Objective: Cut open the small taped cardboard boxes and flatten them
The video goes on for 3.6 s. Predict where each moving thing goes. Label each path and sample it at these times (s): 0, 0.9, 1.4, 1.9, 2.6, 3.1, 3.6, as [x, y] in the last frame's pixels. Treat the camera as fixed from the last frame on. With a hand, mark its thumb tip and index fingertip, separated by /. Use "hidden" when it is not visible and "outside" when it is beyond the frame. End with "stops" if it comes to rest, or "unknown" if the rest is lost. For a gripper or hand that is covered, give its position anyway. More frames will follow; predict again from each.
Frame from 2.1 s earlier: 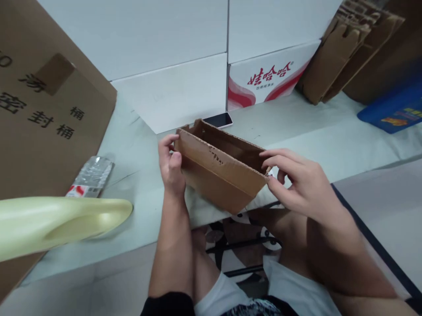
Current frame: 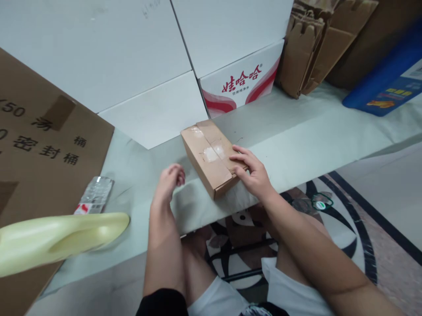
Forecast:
small brown cardboard box: [211, 158] [211, 167] [221, 171] [212, 169] [213, 169] [214, 169] [197, 158]
white utility knife: [246, 159] [254, 154] [290, 183] [249, 183] [252, 195] [275, 166] [242, 164]
left hand: [185, 169]/[184, 171] [197, 168]/[196, 150] [215, 175]/[211, 157] [212, 178]/[214, 161] [211, 178]/[210, 168] [201, 174]/[207, 165] [170, 170]/[182, 163]
right hand: [233, 166]/[228, 160] [253, 157]/[251, 141] [269, 159]/[258, 157] [228, 172]/[225, 170] [231, 182]/[231, 187] [258, 150]/[258, 148] [232, 173]/[227, 160]

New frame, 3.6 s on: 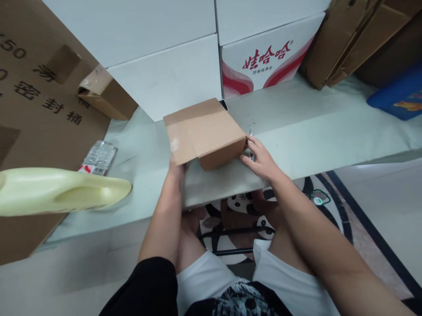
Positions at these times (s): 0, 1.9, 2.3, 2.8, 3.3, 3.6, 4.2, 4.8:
small brown cardboard box: [206, 134] [207, 135] [249, 114] outside [400, 47] [400, 28] outside hidden
left hand: [177, 141]/[189, 138] [157, 135]/[172, 134] [142, 141]/[157, 132] [150, 145]/[162, 139] [146, 141]/[160, 138] [147, 141]/[160, 137] [142, 138]/[155, 138] [98, 162]/[115, 156]
right hand: [240, 155]/[236, 141] [278, 131]/[265, 135] [291, 140]/[290, 149] outside/[419, 146] [407, 88]/[401, 95] [402, 68]/[399, 73] [311, 88]/[305, 84] [141, 129]/[134, 123]

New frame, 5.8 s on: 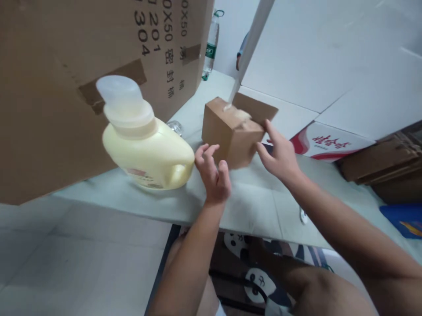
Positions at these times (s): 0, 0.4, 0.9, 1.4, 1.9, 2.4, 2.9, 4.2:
small brown cardboard box: [234, 132] [289, 203] [271, 190] [306, 179] [295, 187] [299, 187] [301, 185] [297, 183]
white utility knife: [303, 214] [303, 214] [303, 214] [303, 214] [303, 214] [343, 204] [414, 249] [358, 226]
left hand: [220, 160]/[218, 146] [265, 171]/[268, 157] [253, 158]/[259, 156] [285, 180]/[277, 199] [298, 186]/[293, 176] [299, 187]/[294, 176] [305, 188]/[302, 176] [302, 182]/[295, 171]
right hand: [258, 146]/[263, 123] [321, 226]/[320, 208] [319, 210]/[298, 202] [324, 224]/[322, 201] [330, 214]/[318, 196] [336, 213]/[329, 200] outside/[402, 238] [341, 218]/[344, 207]

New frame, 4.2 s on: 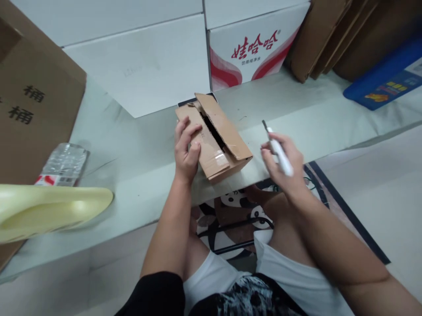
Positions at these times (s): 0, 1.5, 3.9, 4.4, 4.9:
left hand: [199, 142]/[201, 128] [197, 159]/[196, 152] unknown
right hand: [263, 151]/[264, 137] [243, 158]/[271, 121] unknown

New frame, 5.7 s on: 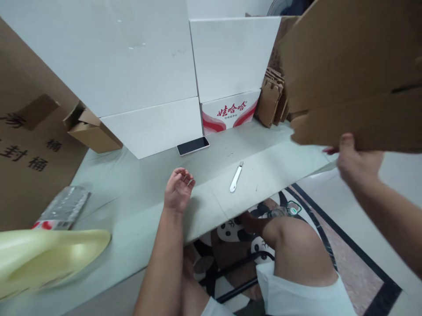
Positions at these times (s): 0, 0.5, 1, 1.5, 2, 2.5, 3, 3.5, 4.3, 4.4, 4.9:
small brown cardboard box: [359, 79] [328, 66] [288, 97] hidden hidden hidden hidden hidden hidden hidden hidden
small brown cardboard box: [92, 131] [92, 131] [92, 131] [92, 131] [90, 139] [81, 156] [197, 185] [210, 180] [195, 161] [202, 165] [212, 168]
left hand: [182, 173]/[181, 171] [197, 172]/[199, 173] [196, 169]/[199, 171] [152, 187]/[161, 187] [129, 195]/[140, 198] [120, 199]/[129, 202] [154, 186]/[142, 179] [181, 170]/[181, 165] [163, 171]/[173, 175] [176, 171]/[188, 182] [189, 174]/[184, 173]
right hand: [335, 127]/[334, 141] [326, 90]/[334, 98] [286, 113]/[290, 111] [203, 157]/[199, 156] [92, 154]/[90, 136] [100, 178]/[97, 153] [222, 176]/[219, 168] [242, 182]/[229, 183] [232, 186]/[216, 178] [231, 191]/[217, 174] [234, 182]/[225, 173]

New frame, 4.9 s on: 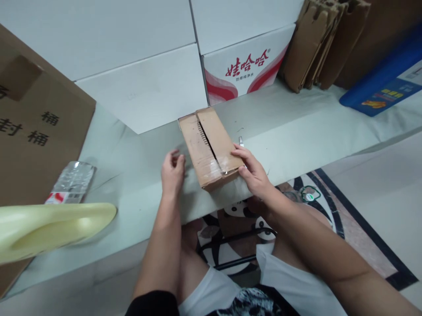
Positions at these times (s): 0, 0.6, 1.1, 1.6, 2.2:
white utility knife: [241, 142] [241, 142] [256, 146] [272, 183] [241, 193]
left hand: [186, 153]/[183, 151] [195, 169]/[202, 151] stops
right hand: [238, 167]/[228, 153] [245, 153]/[243, 149] [258, 149]/[248, 145] [258, 177]/[252, 181] [234, 185]/[230, 194]

